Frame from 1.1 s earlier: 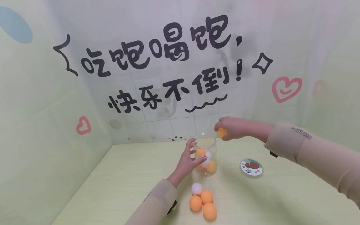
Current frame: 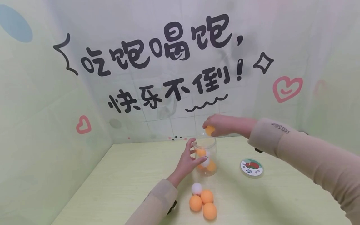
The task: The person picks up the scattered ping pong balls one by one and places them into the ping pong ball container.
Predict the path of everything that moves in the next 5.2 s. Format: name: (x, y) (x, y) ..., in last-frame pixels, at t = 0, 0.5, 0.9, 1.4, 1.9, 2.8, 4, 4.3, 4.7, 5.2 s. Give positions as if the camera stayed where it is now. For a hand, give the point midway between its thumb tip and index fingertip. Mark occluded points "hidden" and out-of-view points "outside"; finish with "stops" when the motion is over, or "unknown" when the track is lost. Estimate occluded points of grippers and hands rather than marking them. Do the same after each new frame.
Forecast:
yellow-orange ping pong ball: (210, 130) (209, 141) (211, 153) stops
orange ping pong ball: (210, 212) (210, 212) (210, 212) (210, 212) (210, 212) (213, 218) (219, 213) (218, 198) (219, 173) (220, 152)
right hand: (203, 133) (202, 135) (204, 133) (201, 153) (203, 200) (206, 223) (212, 213) (213, 200) (213, 176) (213, 156)

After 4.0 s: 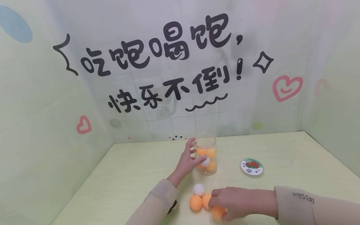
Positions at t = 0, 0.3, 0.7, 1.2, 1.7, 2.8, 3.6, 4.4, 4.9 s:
orange ping pong ball: (219, 212) (218, 197) (219, 172) (219, 152) (218, 139) (201, 153) stops
left hand: (196, 147) (195, 147) (196, 147) (195, 147) (196, 146) (196, 146) (195, 146) (192, 144) (194, 175)
right hand: (212, 212) (212, 199) (212, 175) (212, 155) (210, 140) (203, 134) (203, 144) stops

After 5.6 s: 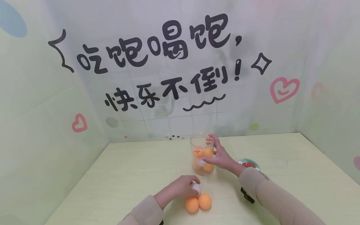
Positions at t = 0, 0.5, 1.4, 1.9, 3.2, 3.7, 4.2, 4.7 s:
white ping pong ball: (195, 189) (193, 186) (183, 168) (180, 157) (180, 135) (187, 132) (197, 133) (203, 144)
left hand: (194, 189) (192, 187) (182, 168) (179, 157) (178, 135) (185, 131) (193, 131) (193, 133)

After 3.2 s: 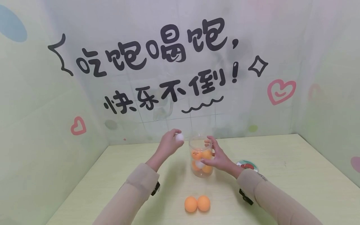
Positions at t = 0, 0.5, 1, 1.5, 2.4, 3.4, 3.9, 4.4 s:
white ping pong ball: (179, 137) (186, 133) (195, 135) (201, 145) stops
orange ping pong ball: (191, 204) (191, 204) (191, 204) (191, 204) (191, 204) (191, 205) (190, 202) (190, 184)
left hand: (177, 137) (183, 132) (192, 132) (191, 135) (193, 187) (188, 205) (185, 201) (187, 184)

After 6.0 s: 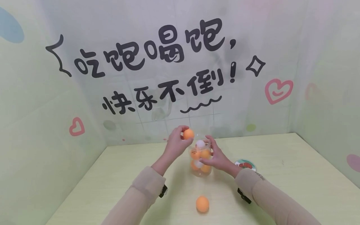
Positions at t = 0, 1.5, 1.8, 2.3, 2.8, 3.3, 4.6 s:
orange ping pong ball: (188, 135) (205, 148) stops
orange ping pong ball: (202, 204) (202, 204) (203, 204) (202, 207) (199, 201) (191, 186) (182, 147)
left hand: (186, 133) (204, 200) (199, 204) (198, 208) (196, 203) (188, 187) (180, 147)

